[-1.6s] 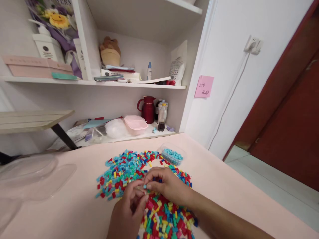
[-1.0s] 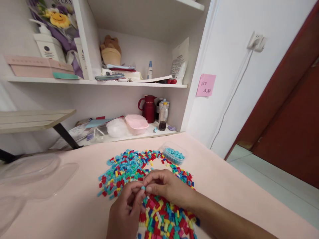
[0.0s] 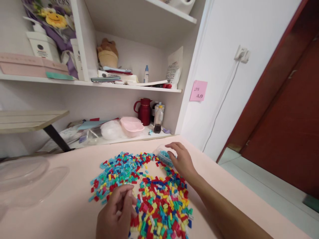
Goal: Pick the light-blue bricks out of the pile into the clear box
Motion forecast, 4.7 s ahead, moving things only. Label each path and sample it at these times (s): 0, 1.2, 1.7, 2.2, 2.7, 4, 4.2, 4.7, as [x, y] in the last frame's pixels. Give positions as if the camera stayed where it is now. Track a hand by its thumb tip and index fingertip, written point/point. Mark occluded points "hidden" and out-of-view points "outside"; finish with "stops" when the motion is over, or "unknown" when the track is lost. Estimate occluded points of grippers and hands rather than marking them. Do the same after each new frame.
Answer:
left hand: [133, 192]/[132, 191] [134, 192]/[133, 192] [132, 192]/[131, 191] [88, 182]/[92, 177] [100, 186]/[101, 183] [120, 189]/[124, 183] [118, 188]/[122, 183] [114, 190]/[122, 187]
right hand: [169, 153]/[165, 149] [153, 175]/[151, 174] [155, 170]/[152, 171] [174, 150]/[171, 149] [142, 200]/[134, 179] [136, 216]/[126, 188] [142, 192]/[137, 190] [140, 210]/[134, 205]

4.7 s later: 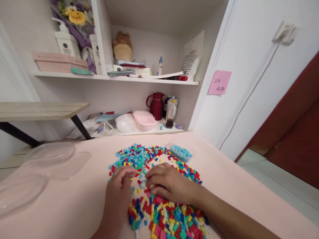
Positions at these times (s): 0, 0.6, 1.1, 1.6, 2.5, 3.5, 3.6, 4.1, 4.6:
small light-blue brick: hidden hidden hidden [148, 175] [147, 174] [172, 148] hidden hidden hidden
left hand: [130, 175]/[137, 173] [136, 180]/[142, 175] [135, 185]/[142, 174] [134, 185]/[141, 175] [130, 177]/[138, 176] [130, 177]/[136, 175] [130, 176]/[136, 175] [131, 177]/[136, 175] [132, 179]/[137, 177]
right hand: [153, 196]/[147, 190] [165, 169]/[157, 166] [163, 167]/[156, 167] [153, 183]/[150, 186] [153, 179]/[147, 176] [175, 150]/[172, 151] [181, 146]/[179, 147] [181, 147]/[178, 147] [179, 163]/[176, 162]

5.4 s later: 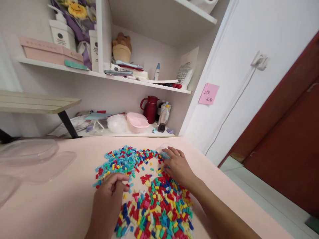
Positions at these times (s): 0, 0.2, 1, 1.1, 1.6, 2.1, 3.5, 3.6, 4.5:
small light-blue brick: hidden hidden hidden hidden [131, 185] [131, 185] [136, 187] [137, 186] [158, 159]
left hand: [122, 182]/[127, 180] [122, 182]/[127, 180] [113, 178]/[118, 176] [112, 178]/[117, 177] [111, 180]/[117, 178] [113, 182]/[120, 180] [125, 192]/[130, 186] [125, 192]/[130, 187] [124, 185]/[128, 187]
right hand: [167, 169]/[164, 169] [166, 164]/[164, 165] [151, 175]/[143, 175] [144, 184]/[134, 184] [135, 203]/[127, 195] [143, 181]/[134, 181] [142, 189]/[136, 186] [142, 189]/[137, 186] [160, 160]/[160, 160]

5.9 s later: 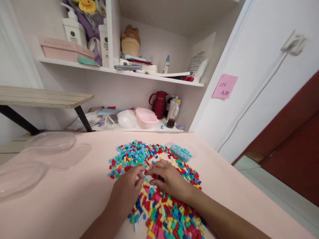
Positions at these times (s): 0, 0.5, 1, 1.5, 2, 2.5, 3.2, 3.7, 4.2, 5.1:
small light-blue brick: hidden hidden hidden [151, 177] [152, 175] [165, 154] hidden hidden hidden hidden
left hand: [139, 179]/[145, 171] [142, 177]/[149, 172] [139, 177]/[149, 174] [140, 176]/[148, 176] [140, 177]/[149, 178] [141, 178]/[149, 178] [143, 177]/[150, 178] [137, 177]/[145, 178] [108, 164]/[114, 159] [109, 167]/[114, 161]
right hand: [150, 184]/[146, 177] [151, 181]/[147, 173] [152, 180]/[147, 175] [153, 180]/[151, 177] [153, 176]/[151, 177] [168, 156]/[165, 157] [186, 146]/[181, 144] [156, 175]/[151, 175] [153, 179]/[147, 179] [166, 162]/[163, 162]

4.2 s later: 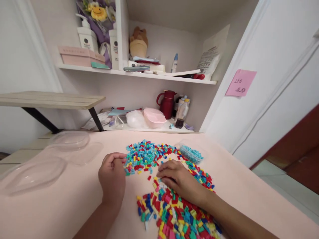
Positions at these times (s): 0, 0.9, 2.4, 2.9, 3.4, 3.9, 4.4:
left hand: [119, 162]/[125, 158] [120, 164]/[125, 160] [137, 163]/[143, 160] [140, 165]/[147, 166] [140, 167]/[148, 170] [138, 166]/[145, 169] [136, 165]/[142, 166]
right hand: [163, 179]/[157, 179] [176, 163]/[173, 162] [164, 177]/[157, 178] [163, 177]/[155, 174] [164, 177]/[162, 178] [163, 178]/[162, 177] [164, 172]/[159, 173]

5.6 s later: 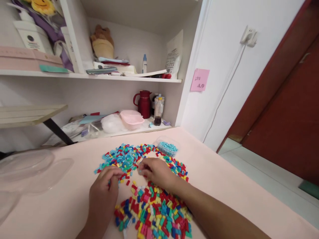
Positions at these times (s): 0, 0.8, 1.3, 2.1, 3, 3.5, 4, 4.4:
right hand: [143, 171]/[141, 171] [176, 138]/[171, 137] [156, 153]/[148, 150] [144, 169]/[136, 170] [148, 164]/[140, 165] [148, 167]/[139, 165] [148, 165]/[139, 161] [149, 163]/[146, 166]

